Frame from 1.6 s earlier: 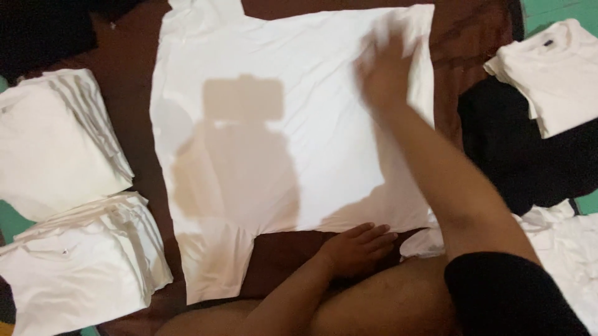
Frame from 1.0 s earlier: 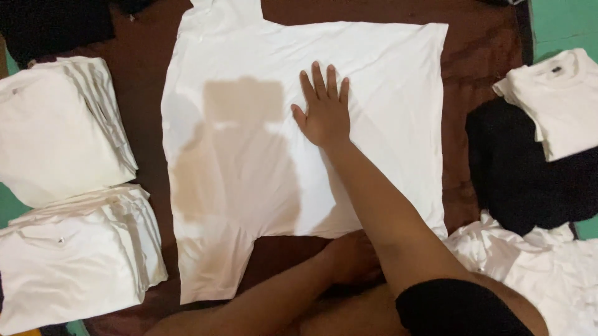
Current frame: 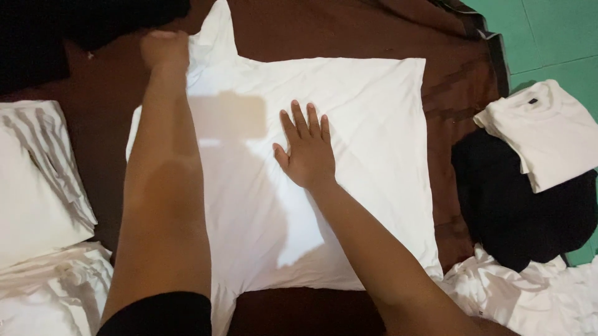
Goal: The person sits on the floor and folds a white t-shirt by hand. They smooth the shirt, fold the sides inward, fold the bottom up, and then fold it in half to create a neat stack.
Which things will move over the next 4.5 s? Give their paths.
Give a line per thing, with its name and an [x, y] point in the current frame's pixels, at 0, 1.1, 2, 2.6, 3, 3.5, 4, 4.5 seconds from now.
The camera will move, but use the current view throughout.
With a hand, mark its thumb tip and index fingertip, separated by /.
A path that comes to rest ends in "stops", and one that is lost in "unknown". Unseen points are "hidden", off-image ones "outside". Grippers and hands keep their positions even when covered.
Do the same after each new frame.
white t-shirt with a black and yellow hem label: [276, 173] [271, 172] [275, 170] [275, 170] [275, 170] [275, 170] [284, 185] [285, 189]
left hand: [180, 37]/[182, 36] [228, 16]/outside [209, 48]/[184, 15] [192, 192]/[169, 164] [203, 201]/[173, 167] [182, 310]/[148, 292] outside outside
right hand: [277, 143]/[284, 112] [276, 144]/[284, 114] [276, 145]/[284, 113] [287, 157]/[295, 120] [415, 194]/[436, 160] [416, 256]/[432, 251] [435, 272]/[444, 273] [435, 282]/[447, 282]

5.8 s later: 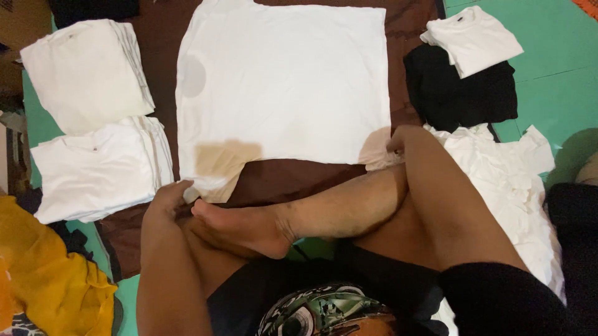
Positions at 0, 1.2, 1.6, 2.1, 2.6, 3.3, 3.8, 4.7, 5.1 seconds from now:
white t-shirt with a black and yellow hem label: [278, 86] [282, 67] [288, 65] [281, 61] [276, 54] [278, 60] [279, 58] [286, 75] [285, 75]
left hand: [192, 180]/[178, 185] [191, 54]/[187, 57] [192, 41]/[189, 40] [182, 46]/[178, 45] [181, 71]/[172, 61] [185, 110]/[175, 113] [183, 109]/[180, 114] [194, 145]/[188, 148] [195, 145]/[188, 148]
right hand: [390, 152]/[399, 151] [375, 105]/[372, 105] [382, 75]/[383, 79] [384, 63]/[382, 62] [366, 61]/[368, 55] [379, 84]/[399, 72] [381, 105]/[388, 102] [403, 114]/[409, 112] [398, 123]/[404, 123]

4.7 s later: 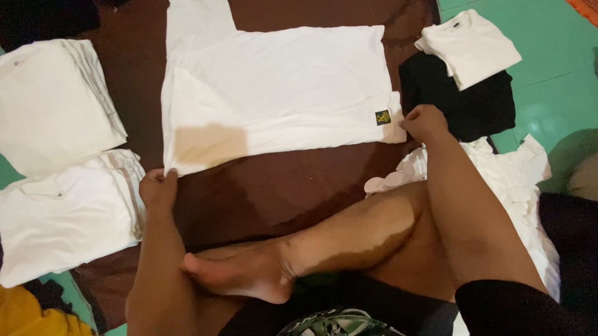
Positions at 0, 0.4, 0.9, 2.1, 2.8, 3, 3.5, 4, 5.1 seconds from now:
white t-shirt with a black and yellow hem label: [273, 91] [272, 91] [272, 91] [266, 91] [262, 88] [262, 88] [265, 90] [249, 88] [255, 91]
left hand: [176, 172]/[169, 174] [177, 172]/[169, 174] [175, 171]/[169, 174] [167, 169]/[162, 173] [174, 151]/[163, 146] [194, 147]/[187, 137] [185, 141]/[178, 137] [161, 131]/[162, 136] [181, 156]/[180, 142]
right hand: [400, 127]/[405, 123] [395, 136]/[401, 135] [396, 126]/[399, 124] [363, 109]/[364, 107] [301, 115]/[305, 116] [238, 128]/[238, 119] [208, 81]/[207, 78] [199, 151]/[198, 154] [218, 150]/[209, 146]

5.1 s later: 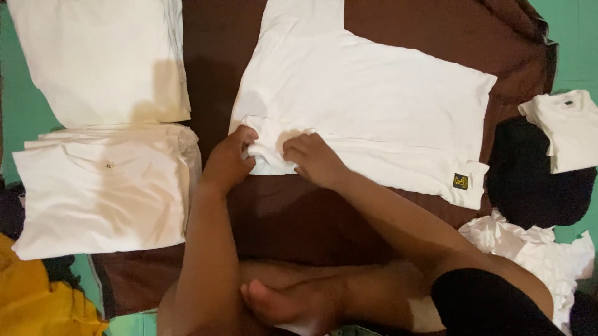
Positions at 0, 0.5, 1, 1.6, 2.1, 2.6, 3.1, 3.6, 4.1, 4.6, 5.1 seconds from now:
white t-shirt with a black and yellow hem label: [353, 112] [361, 113] [355, 110] [353, 112] [358, 122] [360, 142] [364, 145] [368, 142] [368, 142] [358, 146] [354, 160]
left hand: [251, 158]/[254, 143] [246, 162]/[231, 164] [246, 148]/[233, 148] [252, 147]/[238, 147] [244, 159]/[232, 156] [227, 183]/[212, 178] [232, 189]/[207, 178] [282, 79]/[281, 54] [309, 26]/outside [283, 67]/[276, 58] [256, 143]/[257, 130]
right hand: [292, 163]/[285, 157] [335, 189]/[324, 160] [466, 183]/[475, 181] [464, 173]/[479, 172] [461, 194]/[469, 192] [451, 220]/[465, 216] [462, 221]/[475, 223] [460, 135]/[467, 120] [465, 120]/[470, 101] [469, 137]/[464, 126] [479, 169]/[479, 163]

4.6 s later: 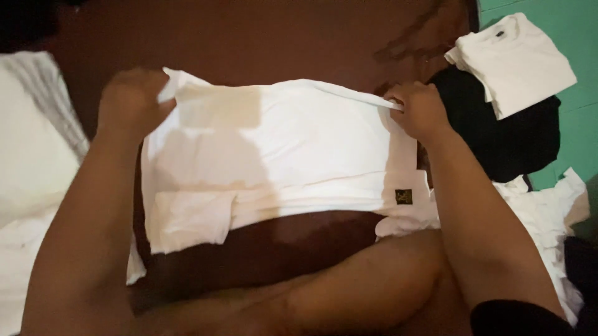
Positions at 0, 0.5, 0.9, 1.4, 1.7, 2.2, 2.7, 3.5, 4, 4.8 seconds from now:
white t-shirt with a black and yellow hem label: [278, 154] [283, 168] [283, 172] [286, 172] [287, 174] [289, 177] [281, 171] [280, 174] [282, 173] [277, 166]
left hand: [171, 100]/[160, 93] [179, 179]/[179, 165] [177, 189]/[169, 173] [183, 199]/[172, 188] [167, 193]/[157, 180] [183, 210]/[178, 211] [179, 204]/[184, 196] [153, 145]/[149, 137] [159, 135]/[128, 123] [215, 180]/[214, 144]
right hand: [396, 110]/[387, 100] [415, 142]/[414, 135] [409, 159]/[409, 150] [397, 160]/[400, 157] [404, 148]/[406, 143] [387, 158]/[386, 148] [195, 208]/[178, 186] [208, 152]/[205, 144] [220, 150]/[230, 154] [363, 157]/[367, 126]

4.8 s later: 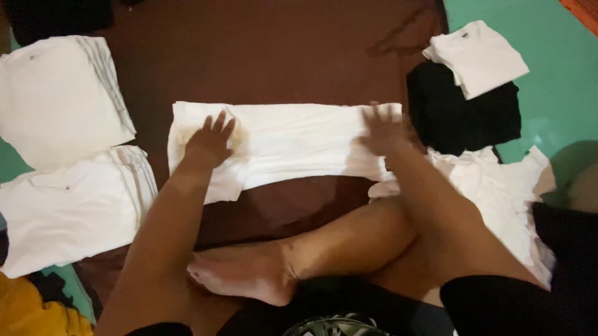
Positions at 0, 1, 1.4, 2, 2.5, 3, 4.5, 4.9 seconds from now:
left hand: [231, 153]/[231, 123] [394, 181]/[394, 170] [404, 175]/[408, 162] [404, 173]/[402, 172] [390, 174]/[385, 178] [388, 173]/[384, 175] [388, 176]/[386, 175] [406, 173]/[412, 157]
right hand: [359, 139]/[362, 112] [405, 106]/[406, 111] [401, 107]/[404, 106] [393, 114]/[398, 108] [386, 106]/[390, 104] [392, 109]/[400, 104] [391, 107]/[391, 110] [391, 107]/[392, 111]

